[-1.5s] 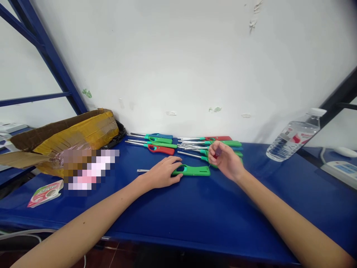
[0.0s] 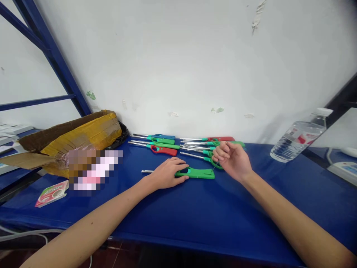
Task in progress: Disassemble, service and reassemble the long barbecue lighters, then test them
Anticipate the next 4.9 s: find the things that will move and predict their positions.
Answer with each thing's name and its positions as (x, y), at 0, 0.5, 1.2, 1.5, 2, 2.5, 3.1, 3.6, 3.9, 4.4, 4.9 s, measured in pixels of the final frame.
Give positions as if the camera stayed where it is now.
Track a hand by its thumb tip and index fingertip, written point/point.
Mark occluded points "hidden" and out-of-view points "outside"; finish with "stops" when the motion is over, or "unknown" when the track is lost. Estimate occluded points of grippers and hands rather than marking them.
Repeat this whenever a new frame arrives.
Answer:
right hand: (226, 140)/(229, 151) (226, 137)/(229, 156) (227, 137)/(230, 152) (223, 140)/(221, 150) (225, 141)/(223, 149) (229, 141)/(231, 155) (226, 141)/(227, 156) (230, 138)/(233, 155) (226, 139)/(226, 145) (229, 144)/(231, 154) (228, 138)/(230, 156)

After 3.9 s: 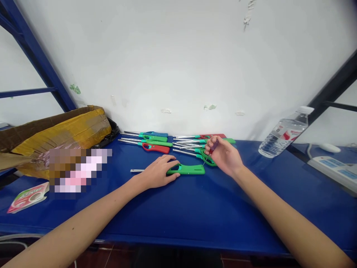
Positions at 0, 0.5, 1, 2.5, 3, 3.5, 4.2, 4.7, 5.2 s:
small purple fuel cartridge: (214, 144) (221, 147) (219, 147) (219, 145) (218, 145) (211, 147) (215, 146) (216, 144) (218, 146)
right hand: (217, 136)/(217, 143) (219, 141)/(222, 151) (218, 135)/(221, 154) (221, 136)/(220, 153) (219, 134)/(219, 153) (214, 138)/(210, 147) (216, 137)/(212, 148) (221, 133)/(214, 147) (221, 130)/(212, 144)

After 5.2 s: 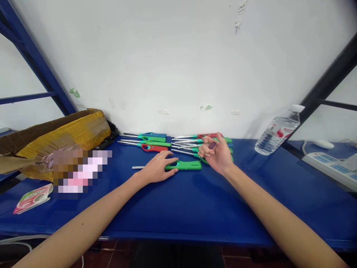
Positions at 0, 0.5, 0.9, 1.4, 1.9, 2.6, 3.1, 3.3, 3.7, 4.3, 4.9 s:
right hand: (216, 130)/(207, 143) (214, 131)/(212, 146) (212, 135)/(209, 142) (215, 132)/(214, 148) (212, 135)/(208, 147) (214, 132)/(208, 144) (209, 136)/(206, 145) (208, 138)/(205, 148) (207, 138)/(204, 147) (211, 134)/(206, 149) (214, 133)/(212, 149)

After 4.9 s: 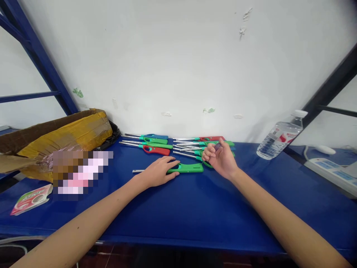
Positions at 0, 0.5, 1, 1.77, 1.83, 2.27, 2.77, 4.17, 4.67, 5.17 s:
right hand: (219, 136)/(216, 153) (216, 137)/(215, 153) (216, 136)/(215, 153) (219, 136)/(213, 150) (217, 138)/(212, 149) (216, 138)/(209, 149) (216, 138)/(209, 149) (217, 138)/(209, 150) (216, 138)/(208, 149) (220, 134)/(213, 145)

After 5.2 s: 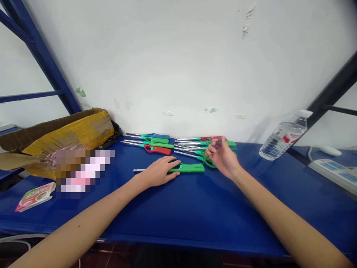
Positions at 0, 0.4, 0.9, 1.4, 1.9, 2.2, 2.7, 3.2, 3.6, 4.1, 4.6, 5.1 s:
small purple fuel cartridge: (218, 144) (217, 144) (218, 145) (219, 144) (221, 146) (219, 146) (220, 147) (220, 145) (222, 147) (224, 146) (210, 162) (208, 164)
right hand: (222, 134)/(215, 145) (220, 135)/(216, 145) (221, 136)/(216, 144) (223, 134)/(216, 145) (223, 134)/(219, 150) (220, 136)/(217, 150) (223, 137)/(217, 148) (223, 136)/(216, 147) (230, 133)/(223, 153) (226, 136)/(225, 153) (205, 166)/(205, 166) (207, 167)/(204, 169)

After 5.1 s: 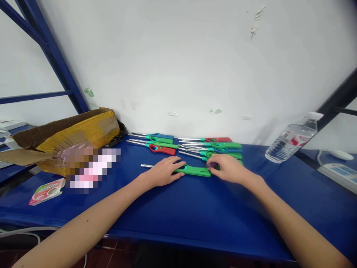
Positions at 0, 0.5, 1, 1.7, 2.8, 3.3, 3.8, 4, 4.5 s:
small purple fuel cartridge: (213, 165) (212, 167) (211, 167) (213, 165) (211, 165) (217, 156) (225, 145) stops
right hand: (212, 169)/(209, 170) (213, 171)/(211, 172) (212, 171)/(211, 171) (212, 170)/(213, 171) (211, 168)/(212, 171) (213, 153)/(210, 155) (219, 142)/(216, 147) (218, 143)/(214, 148) (217, 144)/(213, 148)

